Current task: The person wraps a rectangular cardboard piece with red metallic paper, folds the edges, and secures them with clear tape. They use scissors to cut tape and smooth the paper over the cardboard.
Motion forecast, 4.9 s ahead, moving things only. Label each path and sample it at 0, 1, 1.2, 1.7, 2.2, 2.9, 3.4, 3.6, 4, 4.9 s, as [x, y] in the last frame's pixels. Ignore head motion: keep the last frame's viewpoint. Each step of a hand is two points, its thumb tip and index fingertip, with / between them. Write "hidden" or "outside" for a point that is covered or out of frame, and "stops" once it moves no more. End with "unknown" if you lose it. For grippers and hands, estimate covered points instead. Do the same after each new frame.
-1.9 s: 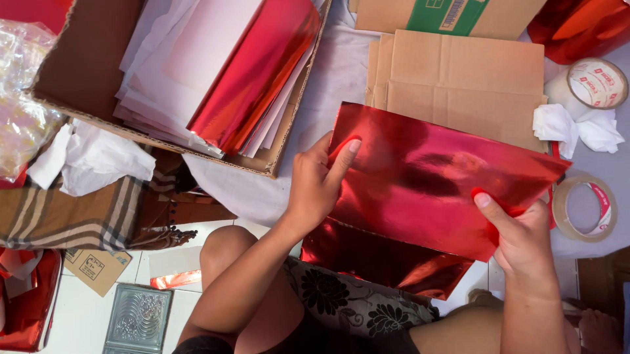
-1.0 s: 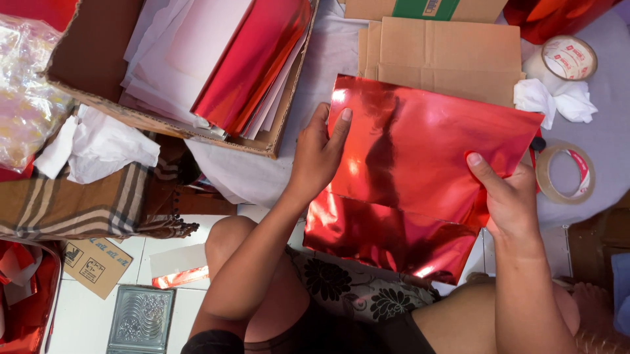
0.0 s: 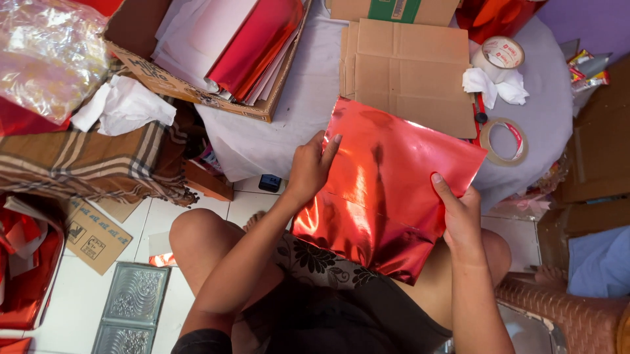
cardboard wrapped in red metallic paper: [386, 187] [369, 104] [368, 98] [366, 102] [368, 114] [368, 111] [365, 113] [365, 113] [366, 112] [360, 105]
left hand: [339, 138]/[332, 154] [327, 69]/[309, 70] [369, 95]/[366, 69] [365, 101]/[367, 73] [383, 91]/[380, 73] [382, 82]/[377, 51] [381, 83]/[374, 54] [382, 83]/[375, 53] [384, 84]/[378, 50] [360, 177]/[393, 137]
right hand: [434, 174]/[437, 169] [377, 100]/[373, 78] [375, 101]/[372, 77] [375, 101]/[375, 76] [385, 99]/[387, 79] [404, 105]/[408, 81] [405, 74]/[413, 54] [405, 76]/[413, 53] [405, 94]/[412, 70] [405, 94]/[417, 79]

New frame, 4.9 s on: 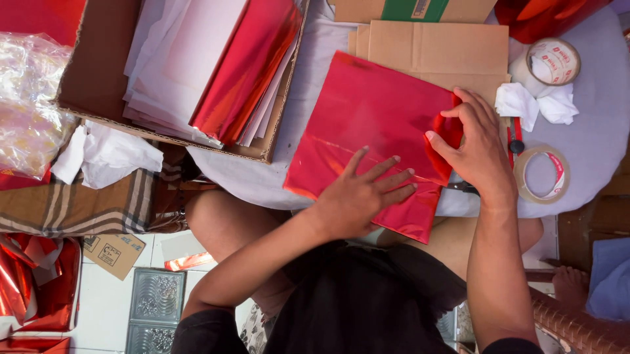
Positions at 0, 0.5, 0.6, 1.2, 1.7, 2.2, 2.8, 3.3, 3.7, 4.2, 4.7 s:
cardboard wrapped in red metallic paper: [374, 146] [381, 131] [382, 135] [380, 140] [386, 135] [385, 117] [384, 121] [383, 124] [386, 141] [382, 134] [386, 122]
left hand: [374, 229]/[413, 188] [344, 227]/[383, 158] [366, 202]/[378, 138] [401, 159]/[384, 114] [394, 222]/[425, 175] [413, 192]/[408, 135] [396, 199]/[406, 145] [397, 201]/[412, 153] [400, 205]/[412, 154] [402, 202]/[421, 168] [397, 194]/[420, 168]
right hand: [429, 135]/[443, 114] [452, 138]/[455, 111] [451, 147]/[455, 123] [454, 149]/[458, 124] [459, 157]/[467, 131] [446, 165]/[454, 137] [443, 174]/[447, 149] [443, 178]/[449, 154] [451, 175]/[456, 151] [455, 173]/[455, 150] [459, 172]/[456, 156]

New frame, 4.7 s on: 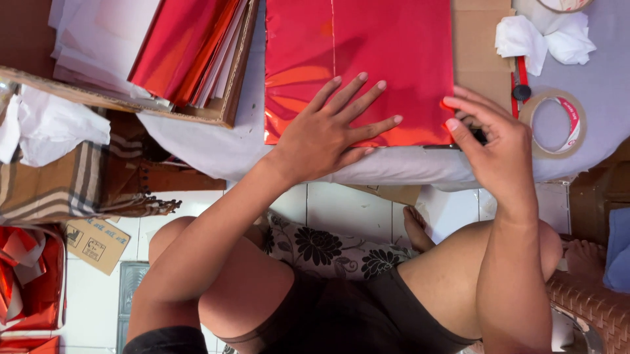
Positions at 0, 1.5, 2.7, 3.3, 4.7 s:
cardboard wrapped in red metallic paper: [359, 64] [349, 55] [350, 53] [350, 51] [346, 59]
left hand: [377, 152]/[403, 118] [367, 146]/[388, 114] [366, 145]/[387, 112] [367, 143]/[387, 111] [372, 129]/[368, 102]
right hand: [450, 120]/[446, 100] [440, 123]/[435, 107] [435, 129]/[433, 111] [459, 117]/[452, 105] [524, 155]/[545, 108]

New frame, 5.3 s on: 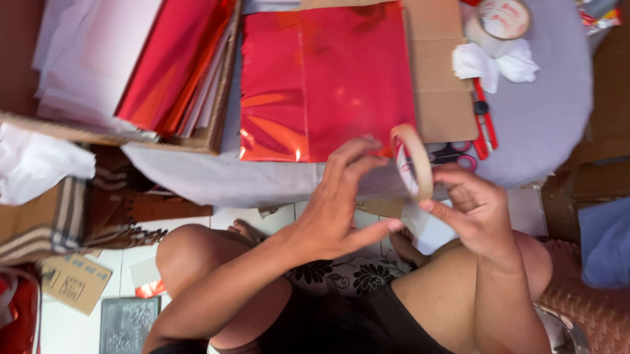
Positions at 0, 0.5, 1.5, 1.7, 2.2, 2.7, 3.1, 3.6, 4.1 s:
narrow clear tape roll: [411, 165] [353, 213] [355, 218] [358, 229] [364, 238] [366, 237] [366, 239] [371, 240] [376, 241]
black and pink scissors: [447, 156] [447, 156] [447, 156] [447, 156] [447, 156] [447, 156] [437, 155] [443, 157] [452, 169]
left hand: [399, 224]/[382, 160] [374, 239]/[365, 177] [371, 239]/[358, 190] [373, 243]/[365, 210] [383, 212]/[377, 222] [379, 211]/[385, 223] [378, 206]/[383, 224] [383, 205]/[390, 226] [386, 206]/[392, 228]
right hand: [423, 206]/[429, 178] [396, 216]/[389, 178] [369, 203]/[371, 208] [371, 206]/[372, 213] [391, 173]/[397, 171] [379, 172]/[381, 164] [447, 147]/[444, 146] [463, 158]/[448, 143] [475, 173]/[457, 153]

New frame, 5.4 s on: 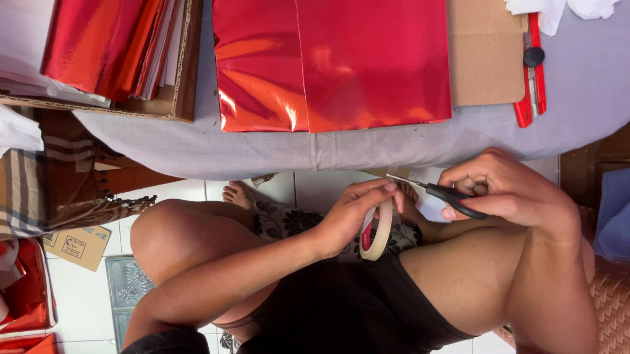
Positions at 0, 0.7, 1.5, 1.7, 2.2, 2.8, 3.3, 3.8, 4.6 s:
narrow clear tape roll: [376, 229] [372, 226] [369, 227] [368, 227] [368, 230] [366, 230] [365, 229] [366, 228] [360, 241]
black and pink scissors: [440, 194] [431, 192] [427, 193] [426, 192] [427, 197] [434, 200] [428, 170] [409, 167] [414, 167]
left hand: [395, 184]/[399, 212] [390, 183]/[395, 211] [387, 184]/[390, 211] [387, 184]/[389, 211] [388, 188]/[389, 215] [387, 189]/[391, 216] [385, 187]/[388, 213] [389, 184]/[394, 209] [388, 208]/[389, 223]
right hand: [439, 216]/[472, 214] [432, 217]/[451, 219] [428, 217]/[450, 220] [428, 218]/[446, 222] [427, 220]/[453, 224] [436, 223]/[459, 225] [410, 173]/[431, 150] [395, 151]/[409, 152] [402, 154]/[405, 150]

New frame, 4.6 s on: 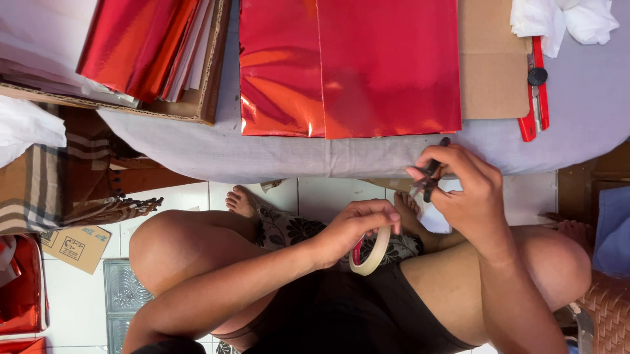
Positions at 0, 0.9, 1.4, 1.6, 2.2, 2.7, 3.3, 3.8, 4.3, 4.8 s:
narrow clear tape roll: [370, 248] [361, 241] [355, 236] [343, 235] [331, 231] [340, 233] [334, 234] stops
black and pink scissors: [429, 175] [322, 268] [391, 192] [371, 191] [373, 175] [364, 162] [412, 208] [395, 203] stops
left hand: [398, 216]/[399, 231] [396, 223]/[401, 216] [381, 234]/[372, 217] [369, 236]/[363, 217] [352, 214]/[354, 213] [350, 186]/[362, 208] [350, 189]/[358, 213] stops
right hand: [413, 165]/[417, 161] [349, 268]/[325, 236] [371, 193]/[371, 179] [357, 194]/[353, 181] [384, 167]/[360, 164] [394, 159]/[365, 143] [410, 233]/[443, 224] [393, 226]/[416, 223] [393, 226]/[422, 216] [390, 226]/[416, 223]

